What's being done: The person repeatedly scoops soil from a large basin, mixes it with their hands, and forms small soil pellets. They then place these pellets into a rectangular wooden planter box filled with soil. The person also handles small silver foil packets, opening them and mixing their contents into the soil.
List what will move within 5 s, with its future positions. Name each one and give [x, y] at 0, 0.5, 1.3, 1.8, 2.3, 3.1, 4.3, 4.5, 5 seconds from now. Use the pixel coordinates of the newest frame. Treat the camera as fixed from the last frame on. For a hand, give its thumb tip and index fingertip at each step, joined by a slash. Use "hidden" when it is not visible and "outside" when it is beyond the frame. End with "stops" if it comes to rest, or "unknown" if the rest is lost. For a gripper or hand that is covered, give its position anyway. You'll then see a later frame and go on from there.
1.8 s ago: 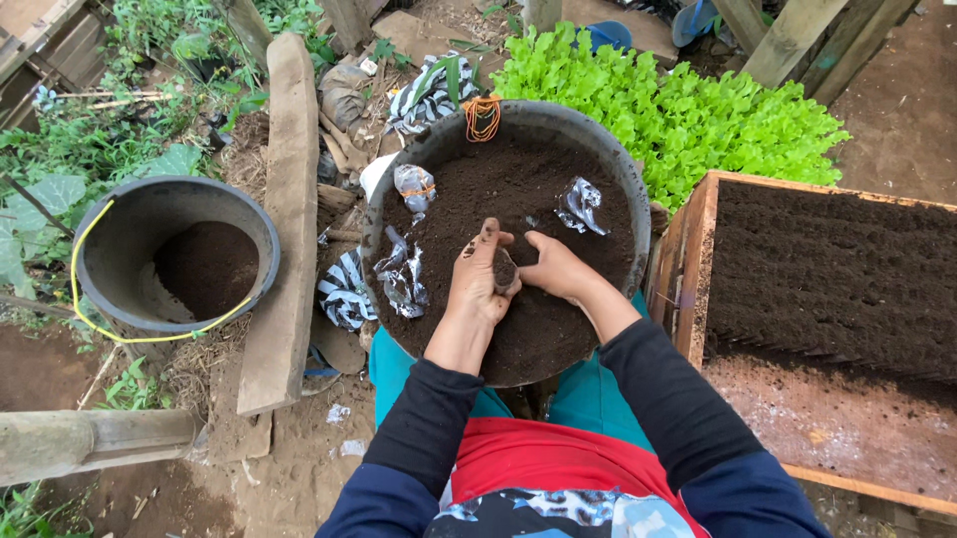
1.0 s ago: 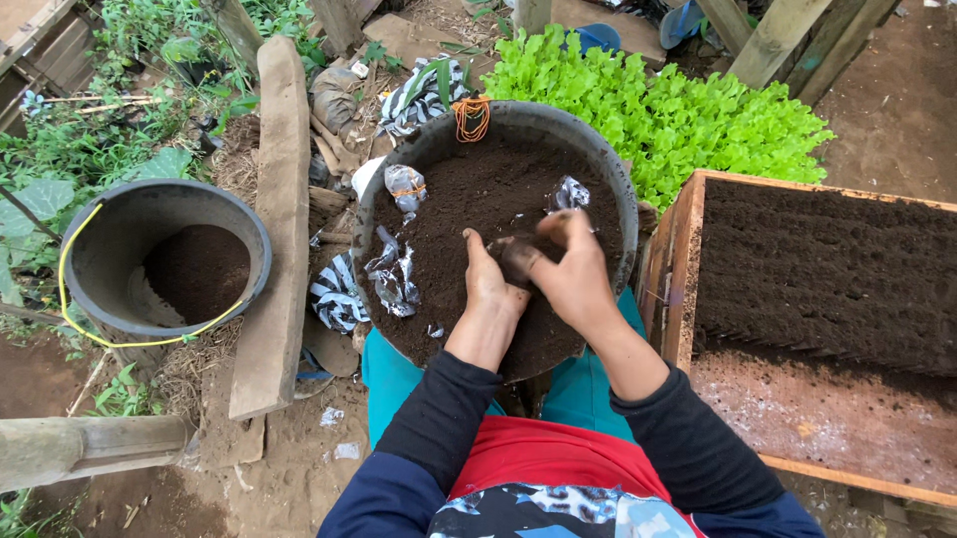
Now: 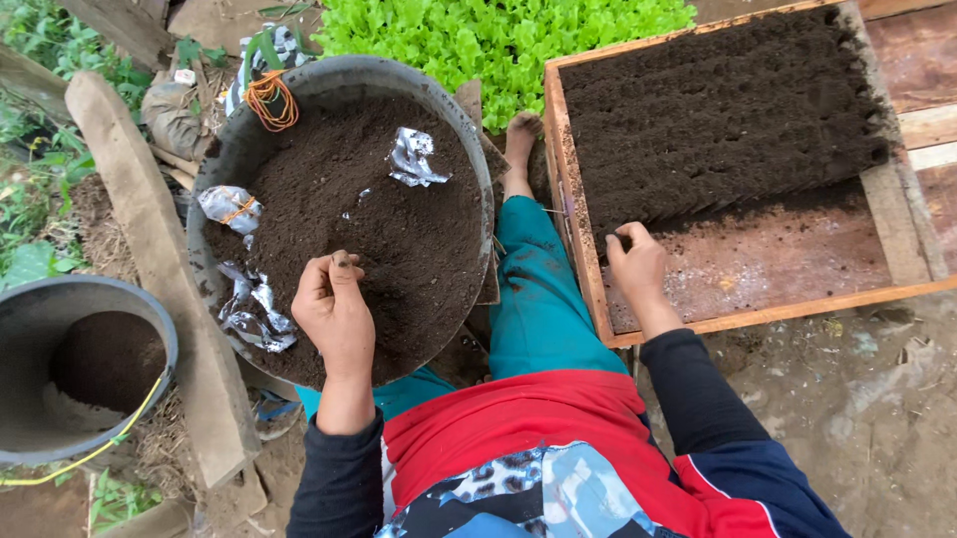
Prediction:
small plastic seedling sleeve: hidden hidden [434, 215] [400, 247] [405, 258] [278, 282] [327, 286] [335, 281] [353, 270]
left hand: [331, 255]/[354, 261] [321, 260]/[341, 266] [409, 226]/[430, 226] [396, 234]/[413, 250] [406, 260]/[391, 233] [245, 286]/[244, 270] [300, 276]/[288, 248] [352, 275]/[356, 274] [363, 275]/[378, 269]
right hand: [607, 242]/[616, 234] [476, 175]/[476, 173] [458, 209]/[459, 202] [413, 244]/[406, 239] [423, 253]/[414, 250] [365, 324]/[389, 310] [321, 219]/[330, 196] [290, 198]/[298, 179] [343, 245]/[331, 224]

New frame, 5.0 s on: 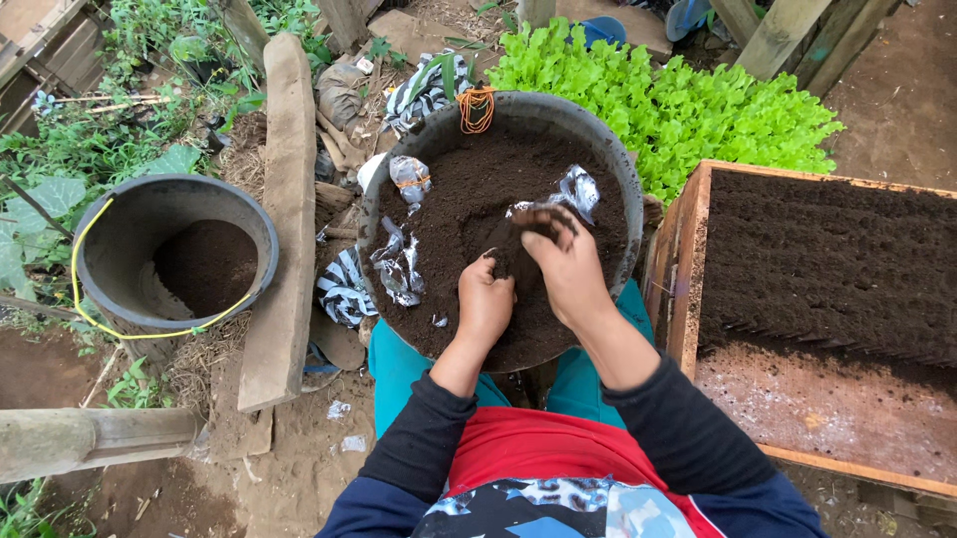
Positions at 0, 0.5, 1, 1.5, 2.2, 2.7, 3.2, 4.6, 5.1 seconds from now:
small plastic seedling sleeve: [498, 265] [502, 282] [494, 276] [505, 272] [525, 263] [775, 332] [720, 338] hidden hidden
loose bunch of silver plastic sleeves: [577, 193] [577, 193] [577, 193] [577, 193] [577, 193] [577, 193] [577, 193] [577, 193] [556, 162]
left hand: [504, 272]/[519, 272] [483, 245]/[503, 257] [464, 227]/[487, 260] [453, 246]/[502, 249] [463, 242]/[502, 245] [511, 254]/[520, 266] [512, 257]/[522, 265] [474, 248]/[484, 255] [462, 246]/[476, 255]
right hand: [525, 238]/[522, 219] [511, 299]/[501, 273] [510, 289]/[502, 264] [519, 194]/[536, 178] [527, 273]/[533, 247] [773, 338]/[794, 328] [723, 329]/[729, 326] [511, 228]/[526, 232] [590, 196]/[578, 174]

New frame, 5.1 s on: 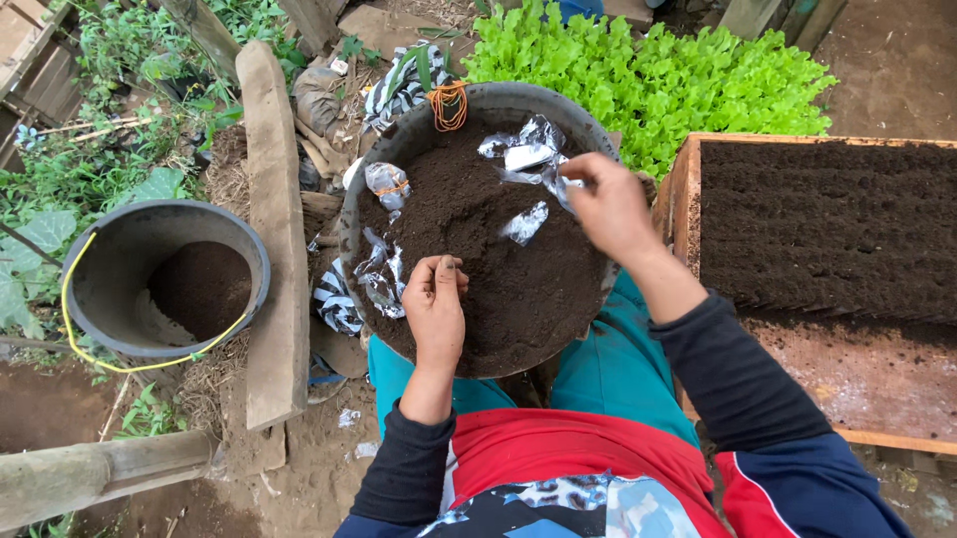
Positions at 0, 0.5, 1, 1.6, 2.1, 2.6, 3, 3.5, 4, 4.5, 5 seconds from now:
small plastic seedling sleeve: [525, 224] [521, 240] [523, 250] [520, 279] [522, 282] [480, 267] [487, 275] [505, 276] [522, 276] [485, 274] [498, 276]
left hand: [444, 258]/[460, 266] [444, 261]/[461, 269] [511, 261]/[476, 239] [518, 271]/[520, 278] [519, 279]/[520, 275] [459, 255]/[460, 236] [476, 252]/[484, 230] [504, 274]/[522, 264] [506, 274]/[532, 261] [463, 226]/[485, 251] [448, 248]/[491, 255]
right hand: [573, 191]/[558, 170] [535, 263]/[534, 227] [528, 233]/[526, 235] [548, 234]/[542, 232] [531, 286]/[522, 271] [513, 276]/[526, 241] [515, 225]/[521, 202] [534, 222]/[538, 191] [539, 298]/[541, 296] [510, 249]/[514, 211] [507, 207]/[520, 184]

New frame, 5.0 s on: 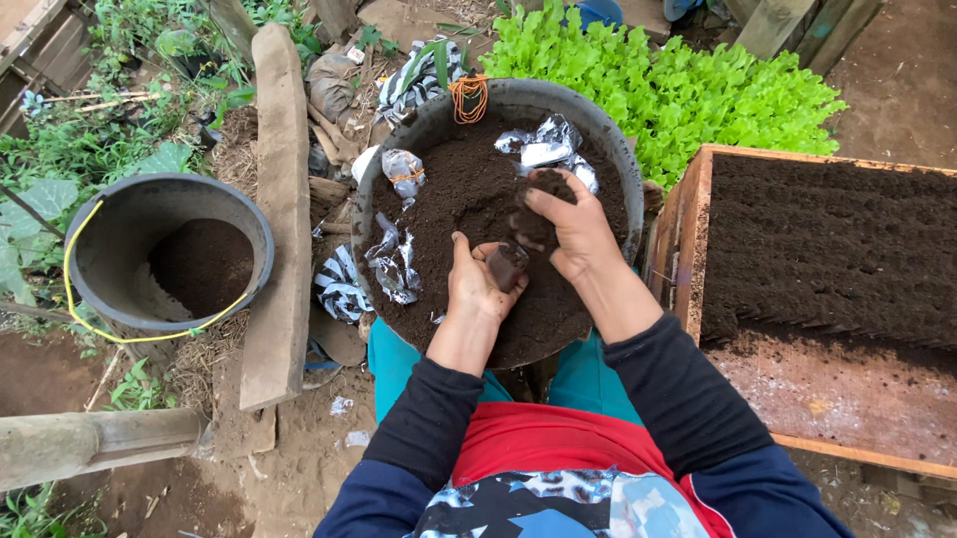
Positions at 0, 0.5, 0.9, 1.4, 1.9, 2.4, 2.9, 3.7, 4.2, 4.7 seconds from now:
small plastic seedling sleeve: [505, 267] [508, 267] [698, 250] [750, 335] hidden hidden hidden hidden hidden hidden
small plastic seedling sleeve: hidden hidden hidden hidden hidden [577, 196] [542, 260] [550, 261] [541, 267] [495, 254]
left hand: [458, 238]/[500, 247] [455, 223]/[493, 232] [499, 227]/[529, 249] [520, 244]/[531, 257] [514, 246]/[525, 257] [501, 246]/[514, 251] [548, 262]/[546, 267] [538, 265]/[544, 270] [541, 265]/[548, 251] [470, 234]/[486, 229]
right hand: [522, 198]/[536, 176] [516, 239]/[541, 213] [689, 262]/[710, 244] [740, 337]/[748, 327] [680, 245]/[685, 243] [587, 204]/[591, 199] [561, 263]/[562, 241] [568, 256]/[566, 252] [556, 266]/[553, 270] [526, 276]/[518, 254]

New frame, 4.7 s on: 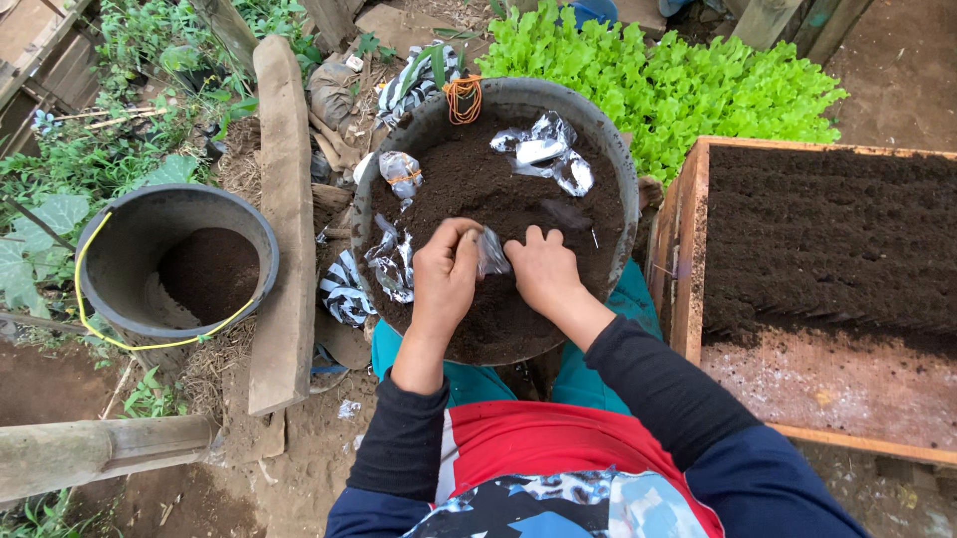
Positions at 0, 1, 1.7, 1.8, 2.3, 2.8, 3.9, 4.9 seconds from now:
small plastic seedling sleeve: [490, 253] hidden [492, 257] [481, 254] [498, 262] [515, 265] [838, 310] hidden
small plastic seedling sleeve: hidden hidden hidden hidden hidden hidden [578, 206] [550, 219]
left hand: [466, 234]/[481, 229] [520, 264]/[532, 267] [474, 223]/[490, 243] [466, 214]/[489, 246] [471, 216]/[494, 238] [467, 228]/[511, 235] [528, 254]/[530, 248] [500, 253]/[505, 249]
right hand: [526, 275]/[517, 253] [542, 224]/[543, 194] [524, 256]/[510, 232] [523, 222]/[516, 205] [527, 194]/[535, 176] [508, 201]/[520, 179] [809, 317]/[838, 305] [537, 225]/[552, 221]

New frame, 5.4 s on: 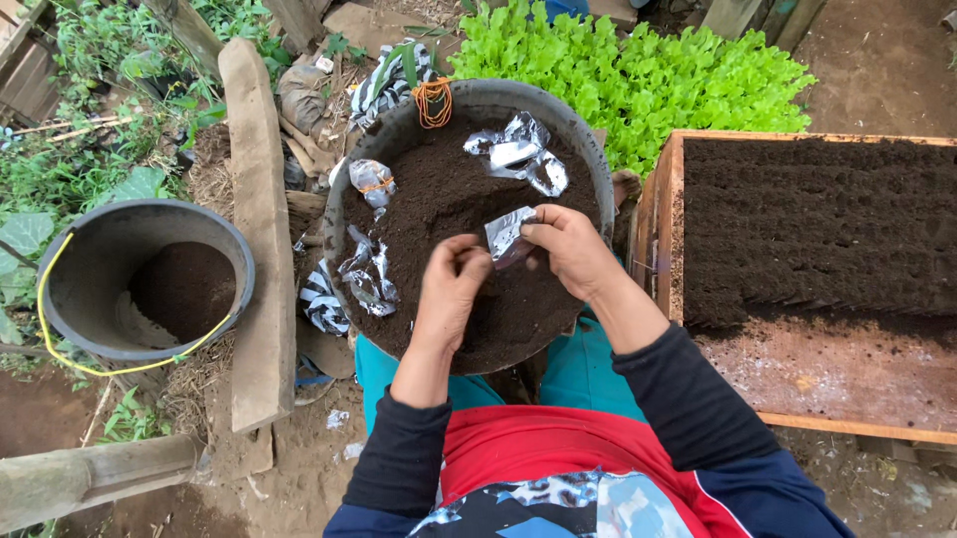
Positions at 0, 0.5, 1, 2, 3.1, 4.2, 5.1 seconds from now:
small plastic seedling sleeve: [510, 235] [502, 262] [510, 272] hidden [474, 264] [505, 259] [760, 319]
left hand: [488, 255]/[473, 237] [499, 251]/[507, 266] [504, 266]/[509, 256] [503, 263]/[523, 249] [454, 218]/[476, 240] [450, 238]/[500, 237] [484, 234]/[516, 251]
right hand: [520, 230]/[521, 229] [519, 265]/[515, 260] [524, 276]/[525, 270] [511, 198]/[518, 166] [483, 266]/[477, 235] [507, 272]/[516, 244] [751, 315]/[757, 307]

